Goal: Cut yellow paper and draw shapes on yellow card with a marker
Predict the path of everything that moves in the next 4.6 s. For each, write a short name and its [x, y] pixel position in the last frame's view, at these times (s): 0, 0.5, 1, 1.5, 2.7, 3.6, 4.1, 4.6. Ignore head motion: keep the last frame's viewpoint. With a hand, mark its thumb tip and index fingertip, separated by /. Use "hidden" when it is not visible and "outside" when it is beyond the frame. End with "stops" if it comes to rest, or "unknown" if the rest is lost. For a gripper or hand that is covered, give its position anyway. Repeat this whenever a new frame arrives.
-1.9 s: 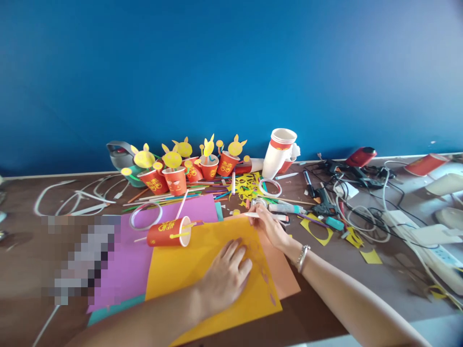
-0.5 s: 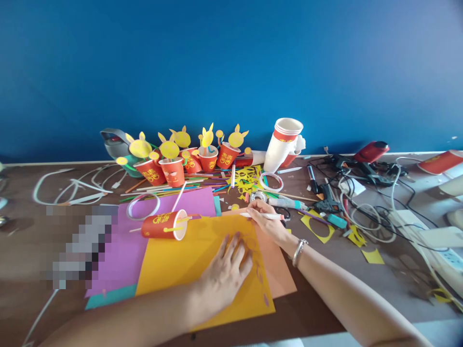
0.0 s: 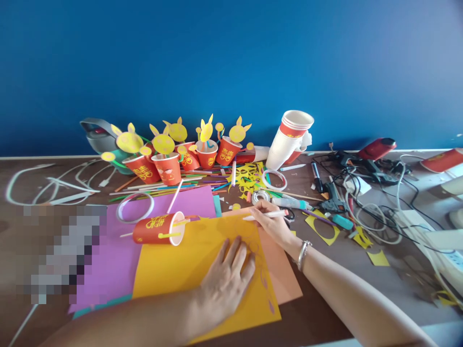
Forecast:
white marker with pink end: [266, 215] [266, 217] [265, 214] [266, 215] [233, 228] [229, 221] [283, 217] [278, 234]
left hand: [245, 276]/[253, 255] [248, 273]/[254, 254] [245, 271]/[251, 252] [244, 272]/[252, 254] [240, 237]/[242, 247] [232, 226]/[235, 232] [241, 256]/[245, 249] [243, 254]/[244, 239]
right hand: [250, 208]/[257, 216] [249, 214]/[256, 217] [250, 207]/[255, 215] [249, 208]/[253, 215] [249, 238]/[231, 231] [245, 218]/[221, 215] [265, 202]/[257, 211] [256, 232]/[267, 236]

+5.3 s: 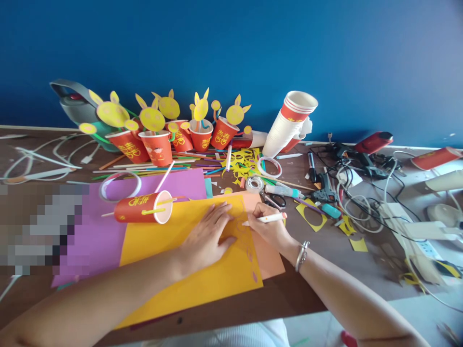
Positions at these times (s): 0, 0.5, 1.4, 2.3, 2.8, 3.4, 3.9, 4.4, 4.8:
white marker with pink end: [266, 219] [266, 206] [264, 207] [261, 207] [260, 208] [262, 207] [265, 208] [263, 208] [261, 208]
yellow card sheet: [190, 253] [191, 248] [192, 232] stops
red paper cup with straw arms: [144, 208] [147, 204] [150, 189] stops
left hand: [232, 237]/[235, 220] [233, 233]/[236, 216] [232, 222]/[234, 206] stops
right hand: [247, 216]/[258, 222] [247, 203]/[255, 209] stops

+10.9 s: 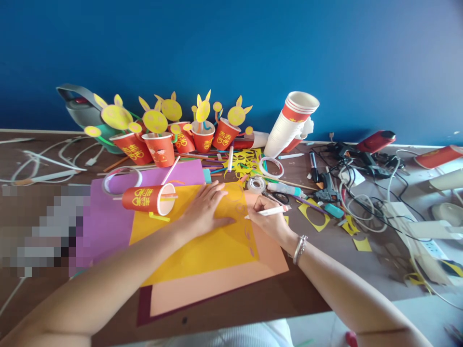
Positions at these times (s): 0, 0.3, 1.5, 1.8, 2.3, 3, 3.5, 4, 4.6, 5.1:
white marker with pink end: [268, 212] [267, 212] [268, 210] [268, 210] [269, 210] [268, 210] [274, 211] [268, 203] [250, 187] [239, 198]
left hand: [233, 221]/[228, 195] [233, 220]/[228, 195] [232, 219]/[227, 195] [232, 219]/[227, 195] [232, 219]/[228, 195] [233, 220]/[228, 195] [233, 220]/[227, 194] [233, 216]/[228, 195] [224, 200]/[227, 189] [224, 198]/[225, 196]
right hand: [250, 208]/[260, 214] [250, 209]/[260, 215] [250, 207]/[260, 214] [250, 207]/[260, 214] [250, 207]/[260, 214] [251, 207]/[260, 214] [254, 200]/[255, 209] [253, 190]/[248, 186] [246, 174]/[244, 165] [244, 186]/[236, 183]

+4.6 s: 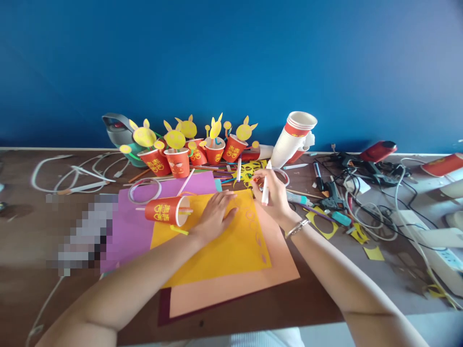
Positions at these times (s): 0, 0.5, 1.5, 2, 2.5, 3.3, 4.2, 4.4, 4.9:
white marker with pink end: [265, 191] [259, 198] [274, 208] [277, 192] [249, 195] [247, 201] [247, 201] [247, 201] [241, 203]
yellow card sheet: [208, 236] [208, 236] [208, 236] [207, 237] [210, 240] [212, 256] stops
left hand: [236, 207]/[238, 197] [235, 205]/[236, 204] [239, 214]/[242, 213] [237, 210]/[233, 193] [240, 217]/[236, 201] [242, 230]/[237, 210] stops
right hand: [255, 183]/[253, 175] [254, 194]/[247, 191] [250, 200]/[253, 215] [256, 188]/[254, 188] [249, 186]/[243, 180] [225, 195]/[217, 190] [234, 179]/[237, 171] [235, 181]/[238, 174] [252, 196]/[248, 199]

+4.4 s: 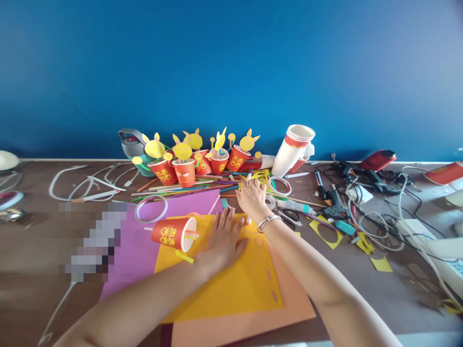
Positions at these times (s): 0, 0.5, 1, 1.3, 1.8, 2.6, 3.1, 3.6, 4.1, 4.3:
white marker with pink end: [250, 218] [249, 209] [291, 191] [284, 207] [269, 224] [239, 190] [238, 182] stops
yellow card sheet: [216, 264] [216, 263] [210, 247] [201, 234] stops
red paper cup with straw arms: [174, 233] [174, 233] [173, 220] [177, 200] [173, 212] stops
white marker with green end: hidden hidden hidden hidden hidden hidden [286, 198] [287, 195] [259, 203] [257, 188]
left hand: [246, 238]/[243, 218] [246, 237]/[242, 219] [241, 227]/[238, 209] [240, 218]/[242, 201] [249, 226]/[254, 226] [226, 202]/[233, 190] [232, 197]/[239, 188] [235, 200]/[242, 194] [250, 208]/[254, 201] [242, 201]/[245, 200]
right hand: [238, 190]/[241, 183] [256, 205]/[252, 208] [282, 188]/[287, 190] [275, 200]/[273, 203] [259, 213]/[258, 220] [294, 199]/[293, 200] [296, 199]/[291, 194] [308, 198]/[299, 196] [260, 202]/[261, 204] [257, 192]/[253, 187]

